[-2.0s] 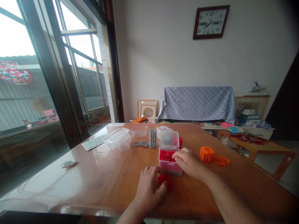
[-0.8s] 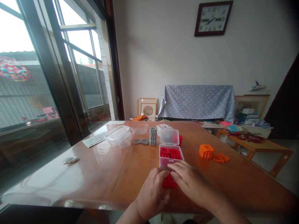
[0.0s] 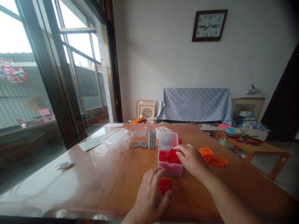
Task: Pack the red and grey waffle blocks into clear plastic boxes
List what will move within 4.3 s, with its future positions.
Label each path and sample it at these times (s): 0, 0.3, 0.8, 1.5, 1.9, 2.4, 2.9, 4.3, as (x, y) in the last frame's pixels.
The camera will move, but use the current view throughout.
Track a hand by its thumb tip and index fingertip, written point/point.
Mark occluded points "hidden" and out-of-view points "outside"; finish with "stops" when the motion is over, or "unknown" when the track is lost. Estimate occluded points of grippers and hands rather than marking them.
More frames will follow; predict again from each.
red waffle block: (165, 186) (165, 186) (165, 186) (165, 186) (165, 186) (170, 190) (175, 154) (180, 141)
left hand: (166, 191)/(165, 172) (166, 190)/(165, 172) (166, 189)/(165, 173) (164, 193)/(164, 178) (163, 194)/(164, 182) (164, 200)/(172, 185) (161, 186)/(161, 168) (164, 183)/(161, 163)
right hand: (179, 153)/(175, 151) (179, 156)/(174, 154) (179, 157)/(174, 157) (180, 159)/(174, 159) (176, 177)/(170, 178) (173, 182)/(171, 185) (182, 153)/(179, 152) (181, 143)/(179, 140)

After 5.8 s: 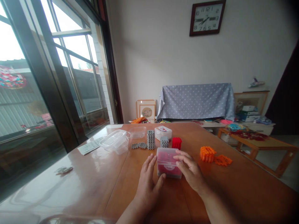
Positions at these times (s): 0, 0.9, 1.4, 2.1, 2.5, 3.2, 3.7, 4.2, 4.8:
left hand: (161, 175)/(157, 158) (165, 169)/(163, 157) stops
right hand: (179, 162)/(175, 159) (176, 168)/(175, 159) (177, 168)/(174, 159) (177, 171)/(175, 172) (176, 168)/(173, 169) (175, 169)/(173, 171) stops

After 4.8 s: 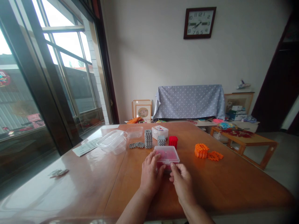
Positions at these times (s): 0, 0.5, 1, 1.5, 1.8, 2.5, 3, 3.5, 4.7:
left hand: (162, 166)/(161, 156) (162, 167)/(162, 156) (163, 166)/(162, 157) (163, 166)/(162, 156) (163, 167)/(162, 156) (163, 167)/(161, 155) (161, 166)/(157, 152) (166, 167)/(155, 152) (160, 162)/(163, 140)
right hand: (173, 164)/(171, 169) (174, 165)/(180, 163) (173, 166)/(178, 156) stops

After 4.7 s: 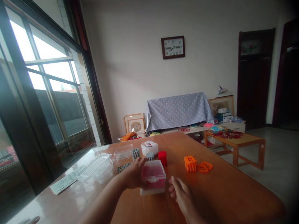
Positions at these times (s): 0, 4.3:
clear lidded box of red blocks: (153, 177) (177, 149)
left hand: (146, 188)/(149, 160) (142, 167)/(144, 167)

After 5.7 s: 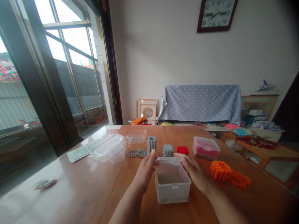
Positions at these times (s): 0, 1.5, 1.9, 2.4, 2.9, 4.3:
grey waffle block: (143, 154) (143, 154) (143, 154) (143, 154) (145, 154) (141, 164)
left hand: (154, 151)/(161, 159) (161, 157)/(161, 167) (159, 156)/(161, 166) (141, 148)/(140, 146) (145, 159)/(146, 155) (138, 168)/(139, 161)
right hand: (183, 158)/(175, 155) (185, 157)/(186, 167) (185, 156)/(185, 166) (190, 153)/(185, 158) stops

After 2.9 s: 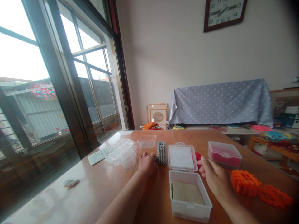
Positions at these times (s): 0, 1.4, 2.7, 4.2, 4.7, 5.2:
grey waffle block: (155, 159) (151, 169) (162, 142) stops
grey waffle block: (148, 158) (148, 158) hidden (149, 156) (152, 176) (153, 176)
left hand: (155, 164)/(156, 160) (148, 173)/(150, 166) (164, 144)/(159, 138) (147, 156)/(148, 157) (145, 177)/(146, 170) (149, 180)/(150, 169)

